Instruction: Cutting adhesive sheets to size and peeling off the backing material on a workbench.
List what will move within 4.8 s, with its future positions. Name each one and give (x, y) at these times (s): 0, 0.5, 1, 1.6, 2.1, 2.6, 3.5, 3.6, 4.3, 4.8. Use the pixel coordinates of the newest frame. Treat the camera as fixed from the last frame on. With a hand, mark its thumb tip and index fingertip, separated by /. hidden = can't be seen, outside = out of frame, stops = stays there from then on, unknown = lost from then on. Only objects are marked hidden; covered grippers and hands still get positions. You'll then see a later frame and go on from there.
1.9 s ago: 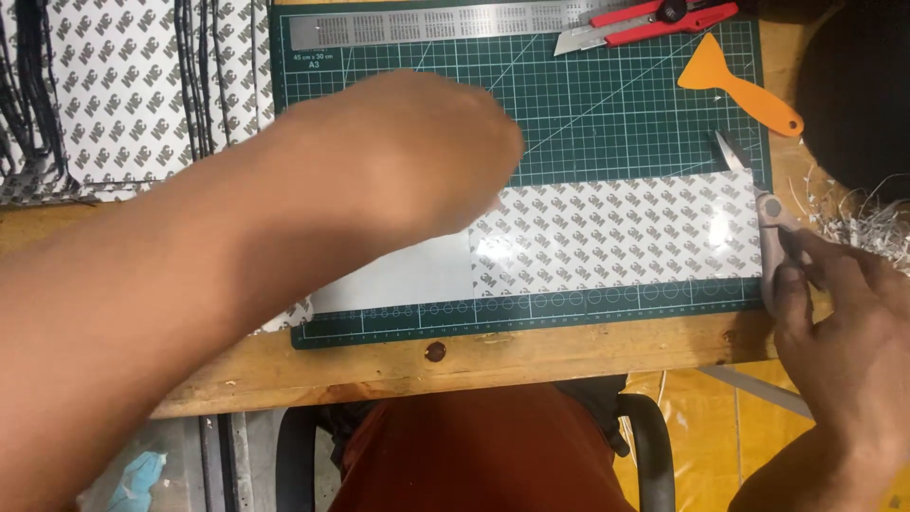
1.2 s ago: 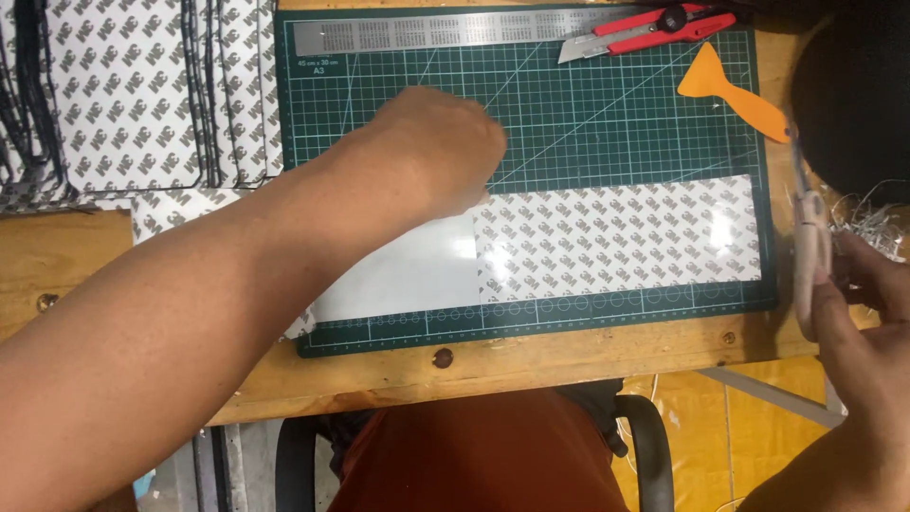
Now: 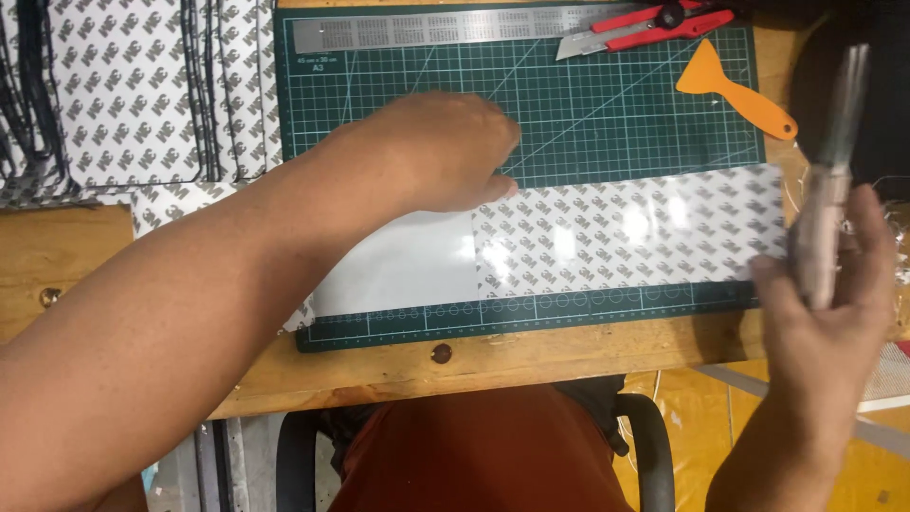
beige-handled scissors: (828, 192) (865, 232) (759, 313) (581, 432) (517, 404) (494, 381) (487, 355) (489, 353) (490, 346) (486, 344)
rectangular 3M-patterned sheet: (628, 232) (662, 227) (614, 225) (610, 228) (608, 226) (606, 222) (603, 214) stops
left hand: (509, 191)/(484, 171) (518, 186)/(505, 201) (500, 188)/(500, 207) (500, 181)/(509, 203) (501, 180)/(504, 203) (501, 177)/(508, 197) (513, 170)/(511, 183) (514, 170)/(516, 181) (502, 166)/(512, 182) (502, 163)/(505, 181)
right hand: (759, 262)/(862, 196) (813, 269)/(814, 259) (760, 393)/(725, 320) (636, 491)/(563, 426) (555, 497)/(495, 411) (523, 472)/(479, 383) (514, 449)/(471, 370) (516, 450)/(473, 367) (513, 432)/(472, 356) (507, 427)/(472, 344)

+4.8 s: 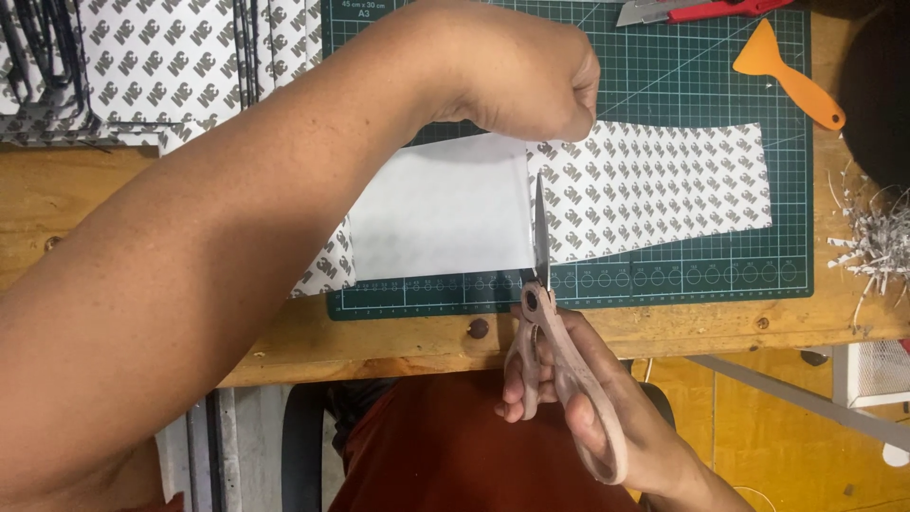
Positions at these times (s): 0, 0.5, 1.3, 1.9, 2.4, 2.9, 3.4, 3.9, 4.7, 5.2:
left hand: (564, 120)/(562, 141) (571, 120)/(567, 139) (570, 120)/(563, 139) (551, 118)/(543, 105) (548, 116)/(540, 103) (551, 119)/(540, 107) (555, 116)/(546, 109) (563, 118)/(554, 125) (561, 117)/(563, 135) (572, 116)/(571, 130)
right hand: (571, 394)/(515, 313) (571, 395)/(514, 314) (564, 390)/(515, 327) (557, 387)/(518, 326) (551, 381)/(520, 329) (547, 379)/(521, 328) (547, 377)/(522, 334) stops

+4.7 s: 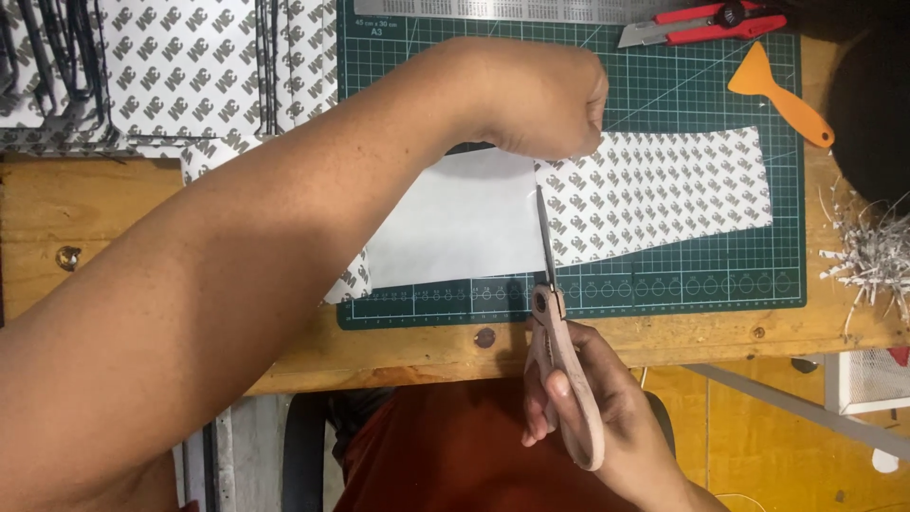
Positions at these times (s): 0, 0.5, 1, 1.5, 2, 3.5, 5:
beige-handled scissors: (549, 311) (551, 312) (549, 311) (551, 309) (555, 312) (561, 299) (561, 262)
left hand: (570, 135)/(571, 152) (581, 135)/(579, 148) (565, 147)/(571, 148) (557, 144)/(559, 150) (551, 143)/(556, 151) (573, 132)/(559, 140) (572, 127)/(549, 122)
right hand: (553, 381)/(529, 335) (554, 383)/(530, 338) (554, 380)/(531, 344) (558, 380)/(535, 338) (565, 391)/(536, 335) (575, 381)/(536, 322) (564, 322)/(531, 287)

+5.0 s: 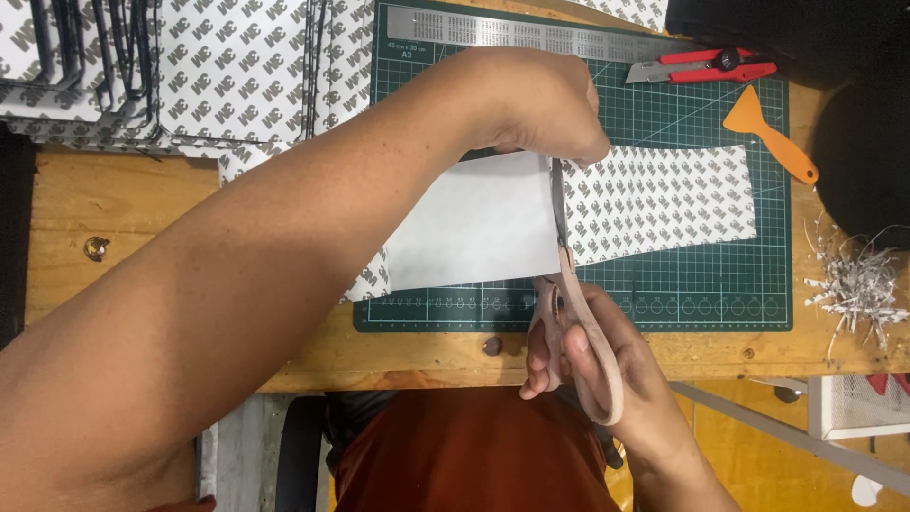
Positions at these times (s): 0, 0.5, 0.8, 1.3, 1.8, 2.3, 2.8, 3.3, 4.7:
rectangular 3M-patterned sheet: (657, 201) (657, 198) (658, 198) (658, 197) (657, 197) (661, 196) (661, 194) (662, 191) (708, 150)
left hand: (580, 155)/(559, 149) (571, 154)/(559, 133) (567, 153)/(560, 124) (570, 154)/(560, 132) (569, 156)/(559, 133) (570, 155)/(560, 133) (575, 156)/(560, 135) (571, 155)/(560, 127) (595, 129)/(602, 136)
right hand: (567, 333)/(536, 300) (568, 331)/(534, 295) (566, 332)/(533, 298) (566, 332)/(536, 305) (562, 332)/(534, 299) (563, 332)/(536, 302) (563, 330)/(536, 302) (560, 328)/(537, 301) (576, 363)/(565, 321)

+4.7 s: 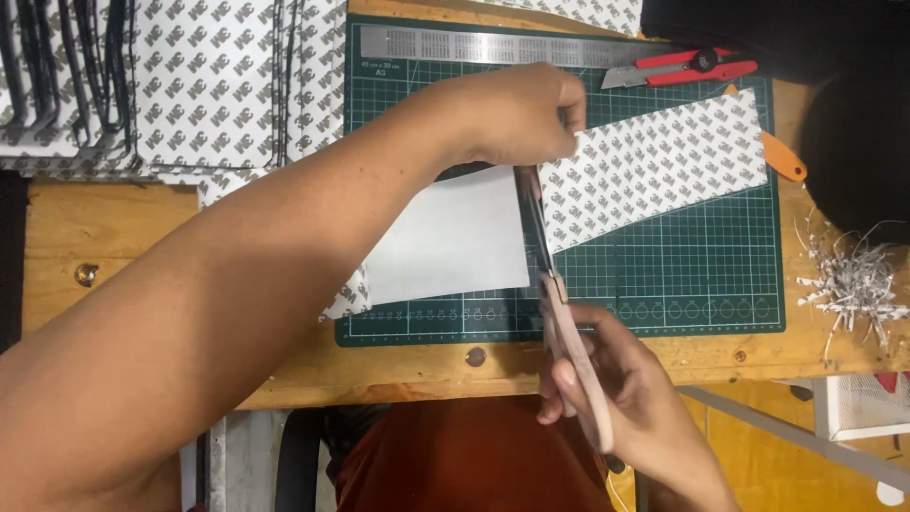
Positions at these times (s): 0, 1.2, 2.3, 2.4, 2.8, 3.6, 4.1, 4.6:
beige-handled scissors: (556, 302) (779, 190) stops
roll of 3M adhesive tape: (348, 296) (348, 296) (348, 296) (348, 296) (348, 296) (348, 296) (310, 232) (272, 240)
rectangular 3M-patterned sheet: (654, 166) (630, 124) (624, 113) (622, 109) (576, 110) (568, 102) stops
left hand: (566, 140)/(575, 147) (522, 53)/(542, 58) (478, 60)/(525, 35) (479, 60)/(523, 33) (561, 5)/outside (703, 55)/(673, 64) (384, 285)/(354, 223) (310, 297)/(291, 249)
right hand: (555, 374)/(546, 331) (780, 220)/(795, 202) (739, 149)/(748, 145) (738, 147)/(745, 142) (694, 130)/(703, 109) (532, 219)/(535, 230) (520, 232)/(518, 244) (529, 250)/(534, 268)

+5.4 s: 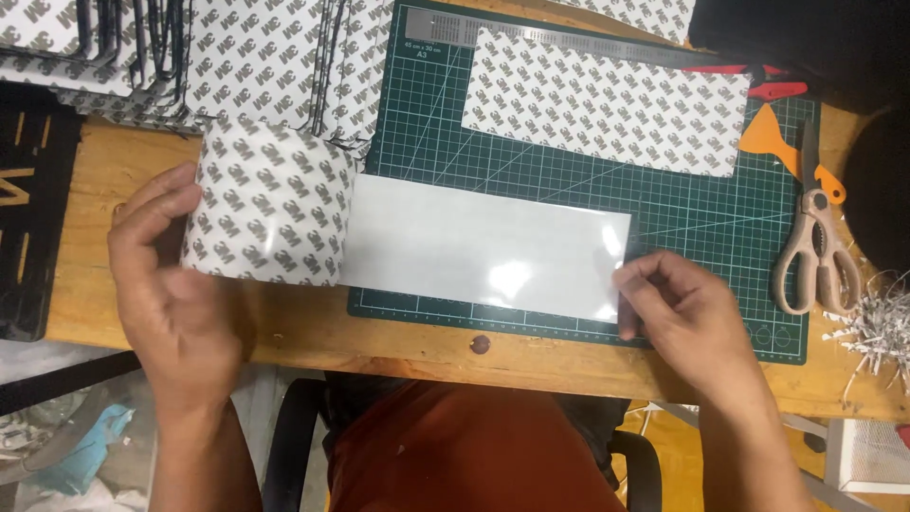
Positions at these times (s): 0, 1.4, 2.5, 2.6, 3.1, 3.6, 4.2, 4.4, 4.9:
roll of 3M adhesive tape: (270, 203) (253, 201) (286, 204) (283, 205) (282, 206) (278, 208) (284, 206) (289, 208) (300, 209)
left hand: (197, 273)/(190, 198) (195, 254)/(170, 211) (245, 263)/(200, 211) (246, 261)/(202, 210) (258, 268)/(207, 211) (253, 268)/(206, 212) (257, 268)/(209, 214) (265, 267)/(216, 212) (297, 280)/(230, 209)
right hand: (622, 282)/(615, 292) (705, 277)/(701, 290) (716, 280)/(713, 291) (714, 281)/(716, 293) (722, 285)/(731, 311) (732, 294)/(732, 313) (759, 284)/(743, 305) (756, 284)/(744, 306) (771, 268)/(758, 289)

